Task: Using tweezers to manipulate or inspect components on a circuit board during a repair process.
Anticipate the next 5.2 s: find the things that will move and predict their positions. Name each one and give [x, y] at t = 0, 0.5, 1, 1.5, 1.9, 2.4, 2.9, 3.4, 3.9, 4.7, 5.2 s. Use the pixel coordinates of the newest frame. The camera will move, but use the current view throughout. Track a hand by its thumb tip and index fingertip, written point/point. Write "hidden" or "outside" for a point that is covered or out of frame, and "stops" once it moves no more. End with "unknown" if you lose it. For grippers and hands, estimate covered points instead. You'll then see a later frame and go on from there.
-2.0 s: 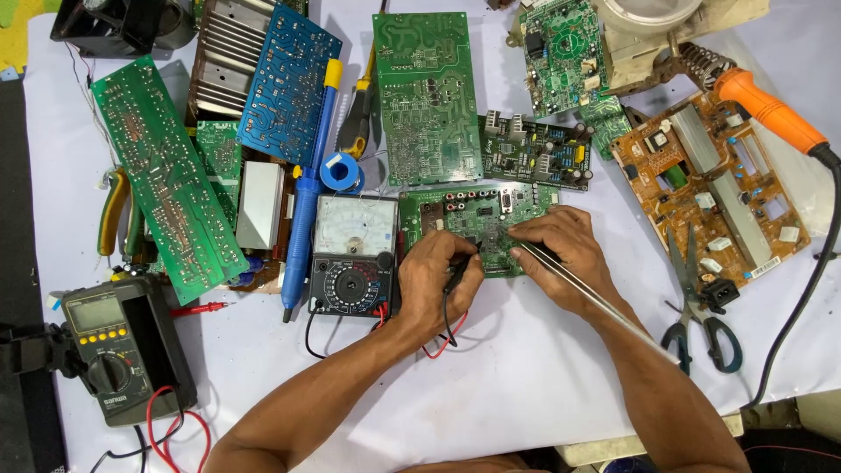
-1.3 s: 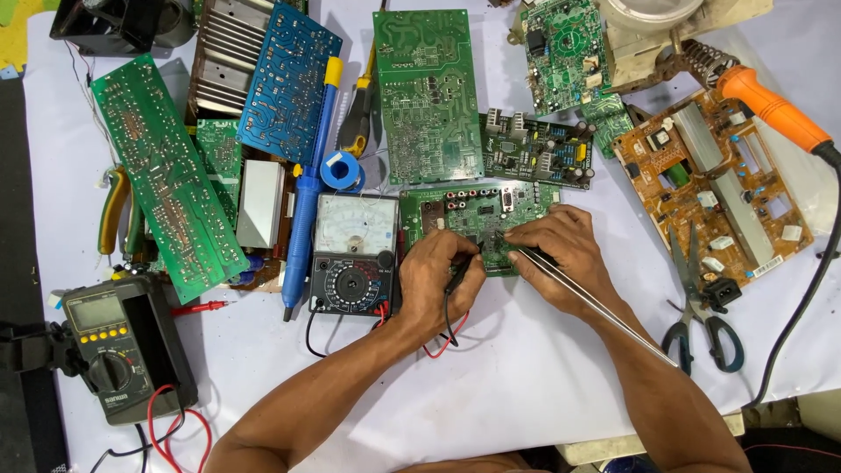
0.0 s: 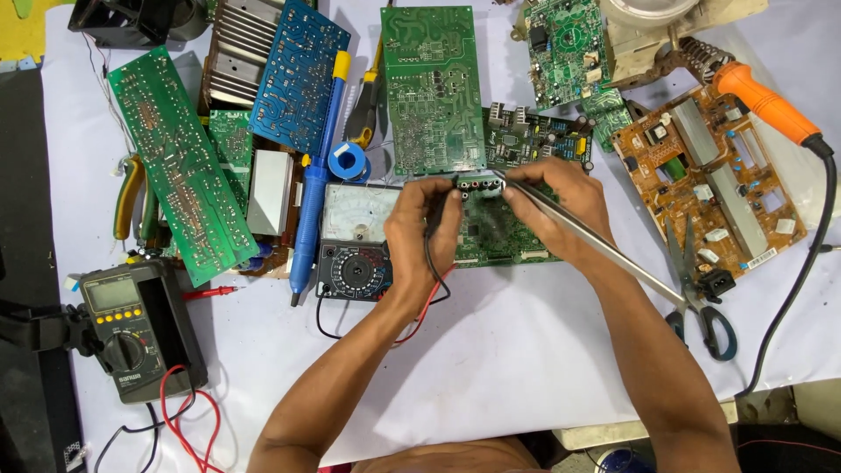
long metal tweezers: [591, 239] [536, 232] [585, 231] [605, 272] [600, 267] [600, 265] [612, 262] [614, 261] [631, 256] [615, 267] [612, 260]
black multimeter probe: [435, 214] [418, 183] [429, 194] [460, 232] [473, 233] [471, 234] [477, 234] [469, 235] stops
green circuit board with AV and VGA sockets: [484, 221] [466, 220] [481, 215] [484, 217] [484, 214] [479, 215] [480, 207] stops
red multimeter probe with lead: [428, 300] [388, 268] [389, 266] [393, 294] [414, 238] stops
left hand: [454, 197]/[451, 187] [428, 171]/[427, 156] [448, 188]/[448, 175] [475, 234]/[478, 223] [492, 232]/[492, 216] [489, 225]/[489, 211] [497, 220]/[500, 208] [488, 221]/[490, 209] [494, 228]/[496, 219] [490, 225]/[493, 217] [486, 222]/[489, 215]
right hand: [511, 187]/[511, 179] [471, 189]/[472, 176] [516, 176]/[517, 163] [538, 217]/[535, 211] [530, 214]/[529, 203] [534, 210]/[537, 199] [533, 213]/[536, 208] [525, 223]/[527, 215] [529, 229]/[535, 229] [524, 231]/[523, 224] [520, 231]/[522, 225]

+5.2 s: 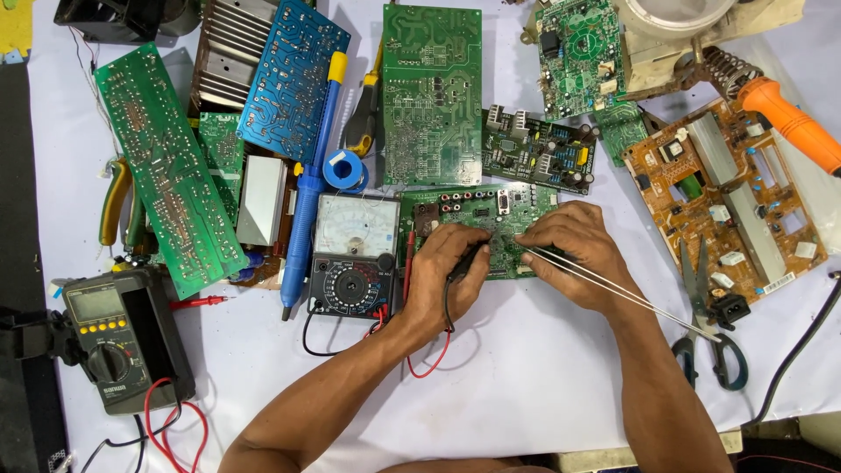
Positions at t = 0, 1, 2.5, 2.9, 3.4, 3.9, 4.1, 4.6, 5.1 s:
long metal tweezers: [618, 292] [620, 300] [616, 287] [630, 297] [592, 348] [599, 346] [610, 344] [588, 337] [583, 314]
black multimeter probe: [464, 261] [467, 263] [464, 263] [468, 269] [473, 277] [478, 277] [478, 267] [474, 268] [468, 264]
left hand: [485, 245]/[488, 238] [489, 247]/[494, 240] [483, 245]/[488, 238] [492, 253]/[496, 248] [500, 264]/[503, 259] [505, 268]/[508, 257] [500, 257]/[505, 244] [497, 257]/[501, 245] [487, 252]/[491, 241]
right hand: [521, 254]/[524, 248] [525, 255]/[528, 250] [520, 253]/[524, 250] [535, 249]/[541, 248] [534, 271]/[538, 268] [542, 265]/[543, 261] [547, 265]/[549, 264] [526, 266]/[528, 257] [526, 246]/[524, 246]

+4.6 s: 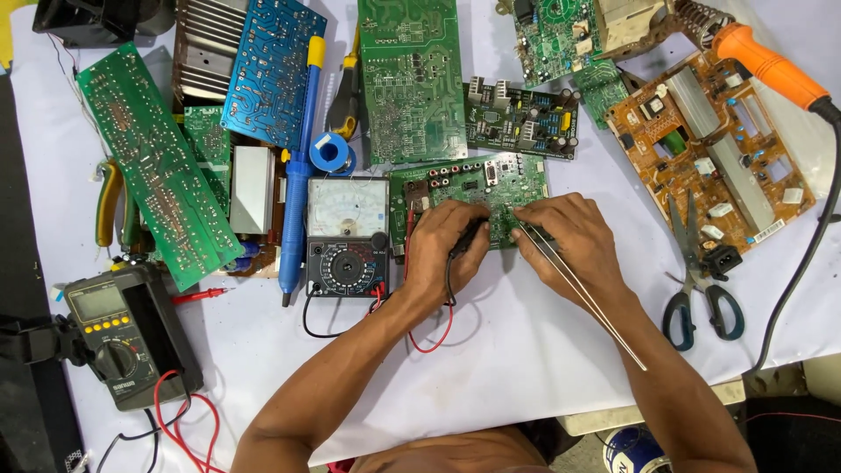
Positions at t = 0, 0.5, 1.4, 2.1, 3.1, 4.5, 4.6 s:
long metal tweezers: [581, 293] [575, 271] [557, 284] [579, 279] [570, 282] [559, 274] [552, 273]
left hand: [487, 224]/[490, 211] [477, 219]/[480, 208] [473, 218]/[477, 211] [473, 219]/[476, 212] [470, 218]/[474, 213] [465, 215]/[468, 208] [464, 214]/[466, 205]
right hand: [516, 230]/[518, 221] [514, 211]/[513, 210] [493, 222]/[492, 218] [493, 227]/[493, 227] [494, 223]/[492, 224] [486, 230]/[483, 216] [489, 224]/[487, 211]

